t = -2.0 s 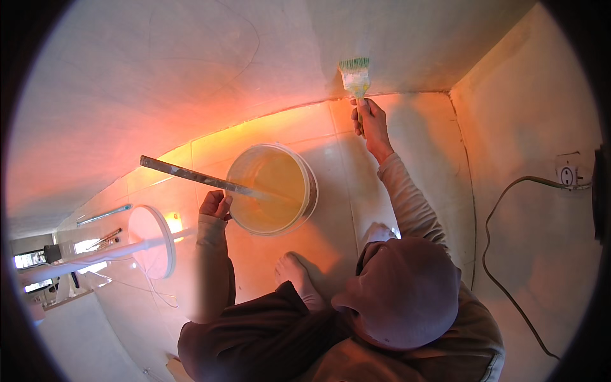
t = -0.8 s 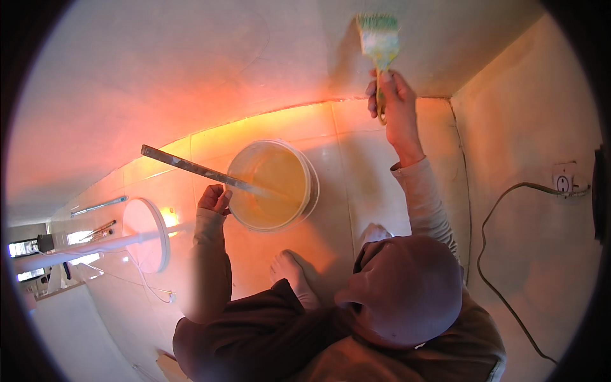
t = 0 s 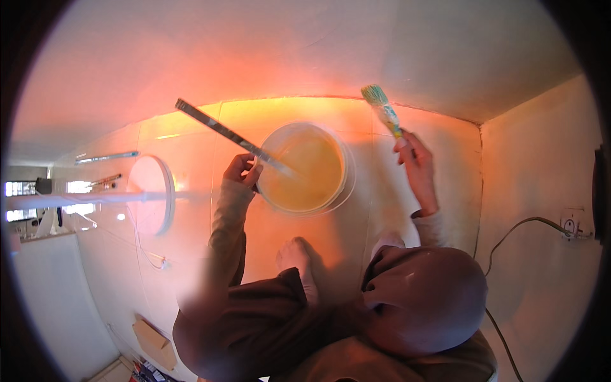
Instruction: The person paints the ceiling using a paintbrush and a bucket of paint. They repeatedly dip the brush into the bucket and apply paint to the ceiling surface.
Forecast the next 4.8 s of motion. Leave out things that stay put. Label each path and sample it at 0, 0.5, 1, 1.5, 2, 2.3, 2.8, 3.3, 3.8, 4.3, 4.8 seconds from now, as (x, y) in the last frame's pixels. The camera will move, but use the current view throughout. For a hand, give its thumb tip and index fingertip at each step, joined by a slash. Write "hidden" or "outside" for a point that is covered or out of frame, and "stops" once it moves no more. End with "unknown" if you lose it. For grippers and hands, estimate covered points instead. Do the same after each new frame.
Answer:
paintbrush with green bristles and yellow handle: (389, 117) (348, 137) (309, 158) (305, 157) (345, 151) (340, 149) (338, 98) (338, 73) (326, 57) (345, 63) (380, 59)
white plastic paint bucket with stir stick: (305, 169) (306, 161) (305, 161) (301, 161) (304, 161) (300, 158) (278, 140) (266, 139) (273, 132) (266, 138) (268, 136)
left hand: (260, 165)/(256, 158) (266, 157)/(261, 152) (267, 159)/(263, 152) (262, 157)/(259, 153) (262, 162)/(258, 158) (258, 165)/(254, 160) (237, 154)/(232, 150) (230, 151)/(225, 147) (235, 143)/(229, 140) (230, 147)/(225, 146) (231, 149)/(227, 147)
right hand: (398, 141)/(393, 130) (323, 153)/(325, 155) (326, 152)/(324, 153) (332, 155)/(326, 152) (368, 177)/(365, 163) (357, 167)/(354, 158) (348, 117)/(343, 115) (347, 91)/(343, 82) (334, 73)/(332, 64) (355, 78)/(351, 70) (383, 76)/(381, 70)

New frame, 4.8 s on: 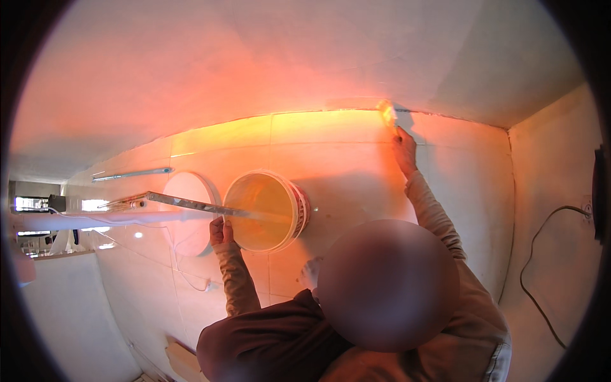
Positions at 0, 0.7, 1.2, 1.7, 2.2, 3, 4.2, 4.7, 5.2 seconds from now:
paintbrush with green bristles and yellow handle: (390, 118) (313, 117) (414, 123) (419, 122) (426, 150) (422, 134) (444, 119) (448, 120) (435, 129)
white plastic paint bucket with stir stick: (264, 210) (268, 209) (265, 215) (267, 217) (265, 223) (268, 222) (271, 221) stops
left hand: (225, 221)/(223, 217) (229, 218)/(227, 216) (227, 223)/(225, 220) (226, 224)/(225, 223) (226, 228)/(225, 227) (229, 231)/(229, 228) stops
right hand: (394, 138)/(392, 131) (311, 140)/(313, 128) (417, 140)/(415, 132) (407, 136)/(408, 130) (431, 166)/(427, 153) (425, 152)/(420, 142) (441, 149)/(439, 138) (448, 142)/(445, 135) (436, 152)/(434, 145)

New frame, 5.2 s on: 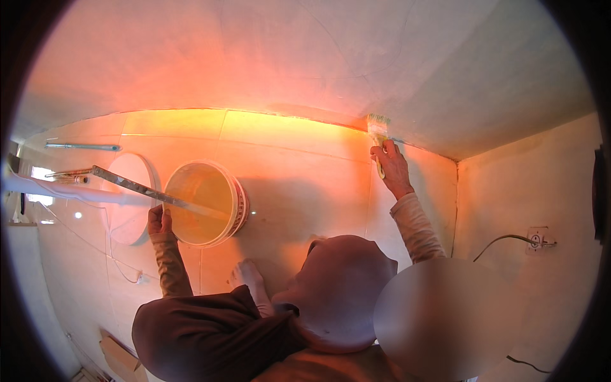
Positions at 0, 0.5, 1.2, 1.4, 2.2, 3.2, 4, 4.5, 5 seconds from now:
paintbrush with green bristles and yellow handle: (378, 138) (414, 111) (432, 116) (415, 118) (231, 185) (274, 192) (373, 102) (401, 75) outside
white plastic paint bucket with stir stick: (204, 203) (202, 204) (206, 203) (214, 203) (225, 205) stops
left hand: (163, 210)/(163, 207) (165, 210)/(163, 207) (169, 209)/(167, 206) (178, 207)/(177, 202) (204, 208)/(199, 203) unknown
right hand: (375, 159)/(374, 152) (405, 137)/(408, 126) (423, 144)/(421, 133) (417, 150)/(416, 131) (229, 193)/(229, 189) (304, 192)/(290, 187) (379, 124)/(377, 109) (407, 99)/(409, 84) (470, 25)/(470, 7)

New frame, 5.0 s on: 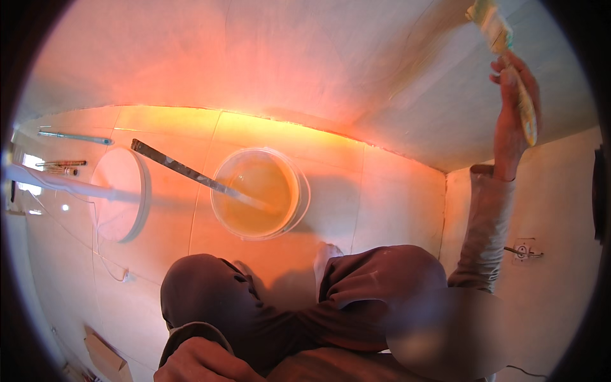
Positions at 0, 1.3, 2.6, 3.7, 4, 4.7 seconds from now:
paintbrush with green bristles and yellow handle: (502, 48) (422, 117) (423, 105) (457, 81) (429, 103) (424, 107)
right hand: (502, 71)/(503, 57) (425, 133)/(426, 120) (415, 131)/(415, 113) (444, 107)/(447, 90) (426, 125)/(429, 108) (422, 130)/(425, 114)

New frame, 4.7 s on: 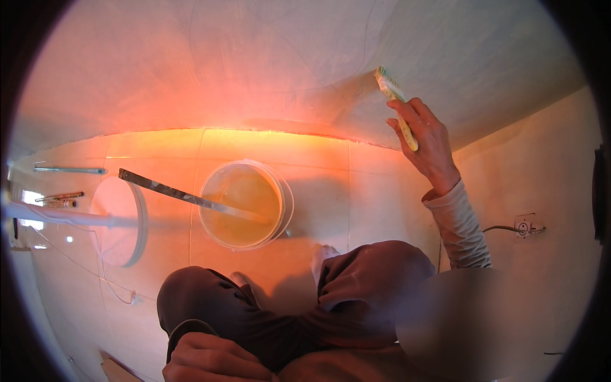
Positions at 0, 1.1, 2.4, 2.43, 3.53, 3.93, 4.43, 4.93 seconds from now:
paintbrush with green bristles and yellow handle: (394, 95) (458, 45) (350, 142) (352, 141) (397, 114) (370, 142) (389, 121) (346, 149)
left hand: outside outside (254, 351)/(239, 370) (254, 353)/(241, 370) (240, 334)/(231, 342) (246, 340)/(230, 347) (253, 336)/(235, 343) (254, 342)/(238, 348)
right hand: (396, 119)/(395, 103) (442, 68)/(448, 48) (346, 160)/(347, 147) (346, 160)/(347, 147) (384, 139)/(391, 124) (362, 160)/(367, 148) (380, 150)/(382, 133) (348, 164)/(345, 154)

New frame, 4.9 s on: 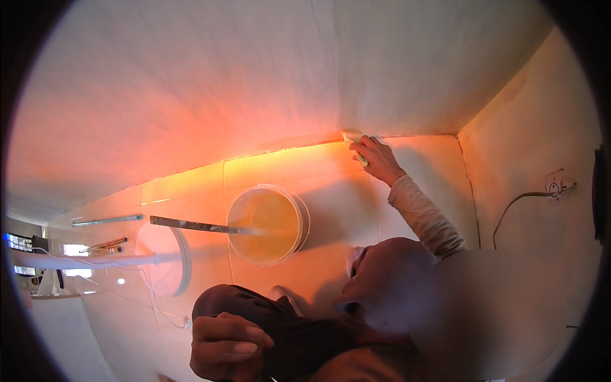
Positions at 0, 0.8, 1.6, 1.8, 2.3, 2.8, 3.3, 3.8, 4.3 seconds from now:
paintbrush with green bristles and yellow handle: (354, 144) outside outside hidden outside outside hidden outside hidden
left hand: (257, 336)/(238, 339) (269, 326)/(247, 321) (264, 327)/(257, 326) (264, 325)/(258, 325) (265, 328)/(263, 328) (268, 327)/(266, 326) (271, 326)/(268, 326) (271, 321)/(264, 316) (271, 317)/(264, 310)
right hand: (359, 158)/(354, 149) outside outside unknown

